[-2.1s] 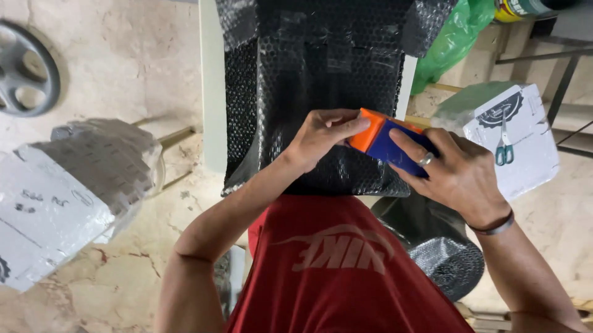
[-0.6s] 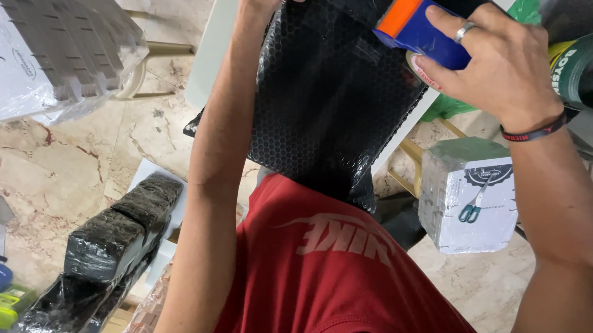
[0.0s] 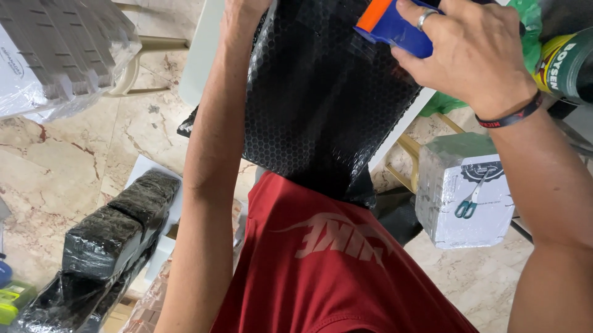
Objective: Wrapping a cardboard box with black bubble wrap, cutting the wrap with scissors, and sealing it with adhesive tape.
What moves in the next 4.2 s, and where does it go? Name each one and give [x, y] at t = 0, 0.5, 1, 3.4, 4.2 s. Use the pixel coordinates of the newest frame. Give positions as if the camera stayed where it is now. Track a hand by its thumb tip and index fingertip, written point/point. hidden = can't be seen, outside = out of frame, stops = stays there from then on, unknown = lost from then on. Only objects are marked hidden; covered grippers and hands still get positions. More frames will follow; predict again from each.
blue and orange tape dispenser: [398, 26] [394, 28] [393, 28] [557, 194] [386, 141]
right hand: [396, 51]/[400, 1] [396, 51]/[399, 5] [395, 52]/[400, 7] [528, 182]/[559, 185] [370, 163]/[409, 134]

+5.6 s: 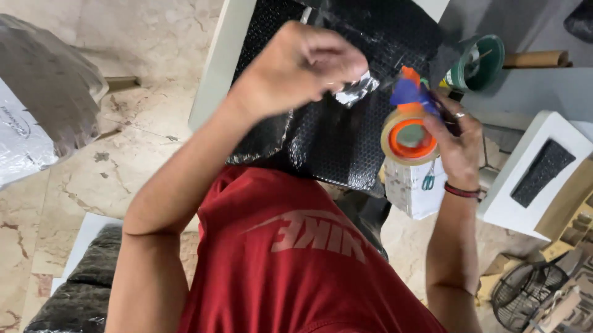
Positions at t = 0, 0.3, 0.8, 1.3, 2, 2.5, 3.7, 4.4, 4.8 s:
blue and orange tape dispenser: [410, 118] [365, 112] stops
box in black bubble wrap: [343, 97] [343, 97] [343, 97] [328, 94] stops
strip of clear tape: [357, 89] [323, 91] [285, 129] [279, 84] [271, 61] [278, 63] [287, 68] [289, 64] [292, 65]
left hand: [361, 70]/[364, 70] outside/[334, 61] [286, 67]/[294, 78] [254, 65]/[253, 64] [287, 77]/[289, 77] [292, 78]/[295, 72] [288, 72]/[288, 62] [292, 65]/[289, 58] [289, 69]/[294, 62]
right hand: [426, 117]/[434, 92] [381, 106]/[395, 79] [279, 123]/[282, 122] [271, 71]/[272, 71] [257, 52]/[268, 59] [272, 49]/[272, 46] [289, 58]/[290, 58] [290, 54]/[290, 54] [297, 58]/[297, 53]

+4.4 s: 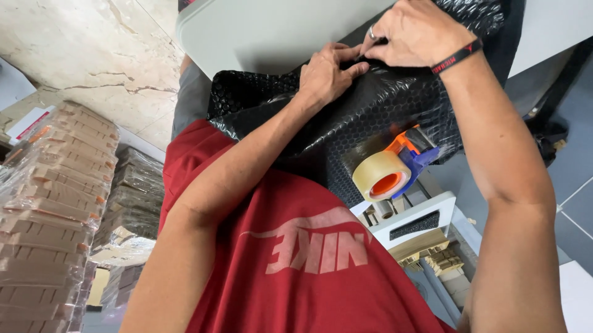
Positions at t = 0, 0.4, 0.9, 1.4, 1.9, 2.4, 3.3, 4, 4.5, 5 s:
blue and orange tape dispenser: [394, 166] [394, 166] [394, 166] [394, 166] [382, 151] [406, 214] [361, 235] [382, 222] [363, 195] [363, 195]
box in black bubble wrap: [369, 109] [366, 110] [372, 116] [398, 119] [379, 119] stops
strip of clear tape: hidden hidden hidden hidden hidden hidden [392, 230] outside outside [413, 249]
left hand: [366, 64]/[364, 48] [359, 65]/[365, 56] [362, 82]/[372, 58] [385, 65]/[388, 37] [398, 71]/[373, 39] [484, 236]/[426, 194] [406, 228]/[408, 219] [469, 330]/outside outside/[470, 321] [423, 251]/[411, 225]
right hand: [373, 50]/[371, 47] [375, 60]/[377, 51] [389, 75]/[389, 67] [579, 190]/[549, 137] [383, 169]/[393, 170] [397, 240]/[436, 239] [364, 275]/[389, 269] [399, 259]/[422, 251] [454, 277]/outside [411, 268]/[404, 268]

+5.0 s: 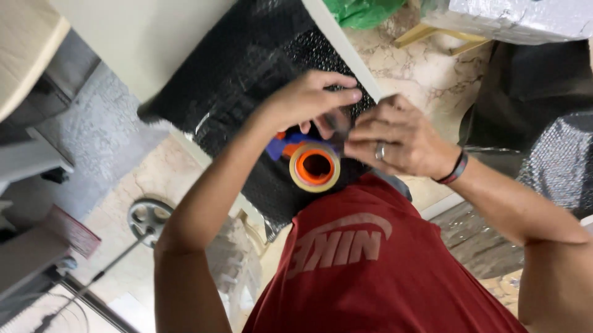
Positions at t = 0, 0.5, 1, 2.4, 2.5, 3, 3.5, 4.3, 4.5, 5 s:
box in black bubble wrap: [269, 111] [287, 111] [293, 113] [291, 118] [291, 118] [289, 111] [285, 115] [280, 112] [274, 116] [256, 127]
strip of clear tape: [339, 128] [364, 64] [351, 53] [339, 68] [339, 67] hidden hidden hidden hidden hidden
left hand: [358, 94]/[353, 85] [328, 60]/[344, 45] [327, 56]/[336, 60] [334, 82]/[331, 72] [334, 80]/[332, 72] [325, 92]/[318, 93] [308, 88]/[301, 93] [315, 68]/[325, 67] [280, 78]/[296, 76] [195, 194]/[200, 181]
right hand: [349, 148]/[356, 153] [390, 68]/[387, 68] [362, 53]/[357, 58] [338, 78]/[339, 65] [337, 72]/[341, 67] [335, 71]/[336, 70] [320, 85]/[319, 87] [317, 99]/[311, 102] [323, 99]/[309, 100] [293, 64]/[282, 66]

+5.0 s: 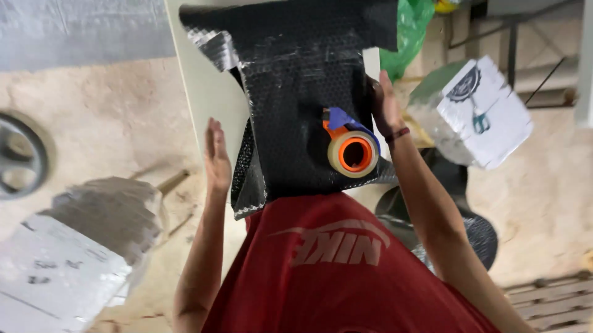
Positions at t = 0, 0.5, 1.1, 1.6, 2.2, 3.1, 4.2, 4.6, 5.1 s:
blue and orange tape dispenser: [349, 143] [350, 145] [377, 124] [378, 121] [377, 121] [389, 133] [423, 120] [425, 129] [363, 132]
box in black bubble wrap: [301, 102] [310, 104] [310, 105] [307, 103] [305, 98] [313, 95] [340, 112] [330, 114] [269, 114]
left hand: [215, 126]/[213, 119] [228, 129]/[239, 132] [256, 111]/[258, 115] [256, 126]/[263, 133] [252, 123]/[259, 125] [258, 16]/[253, 14] [253, 6]/outside [238, 27]/[234, 15] [243, 10]/[241, 0]
right hand: [381, 70]/[359, 68] [351, 156]/[367, 117] [382, 134]/[387, 128] [383, 125]/[384, 123] [378, 128]/[382, 124] [386, 140]/[400, 124] [425, 120]/[421, 109] [422, 127]/[417, 121] [378, 129]/[374, 128]

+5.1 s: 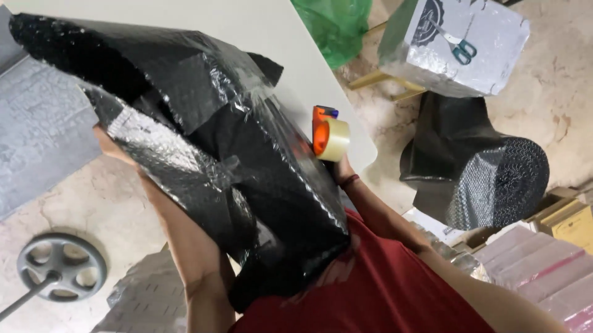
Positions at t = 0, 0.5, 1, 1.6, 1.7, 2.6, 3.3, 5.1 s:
blue and orange tape dispenser: [329, 134] [332, 141] [331, 124] [318, 125] stops
box in black bubble wrap: [227, 166] [248, 164] [241, 175] [259, 241] [259, 241] [255, 227] [222, 172] [215, 155]
left hand: [148, 92]/[144, 80] [124, 112]/[118, 103] [222, 259]/[210, 232] [297, 304]/[260, 294] [295, 299]/[284, 293] [295, 268]/[276, 268] [284, 231]/[264, 233] unknown
right hand: [342, 126]/[339, 123] [342, 142]/[338, 142] [332, 138]/[336, 135] [344, 299]/[310, 241] [327, 306]/[300, 252] [305, 264]/[314, 250] [284, 243]/[291, 229] [243, 91]/[244, 69]

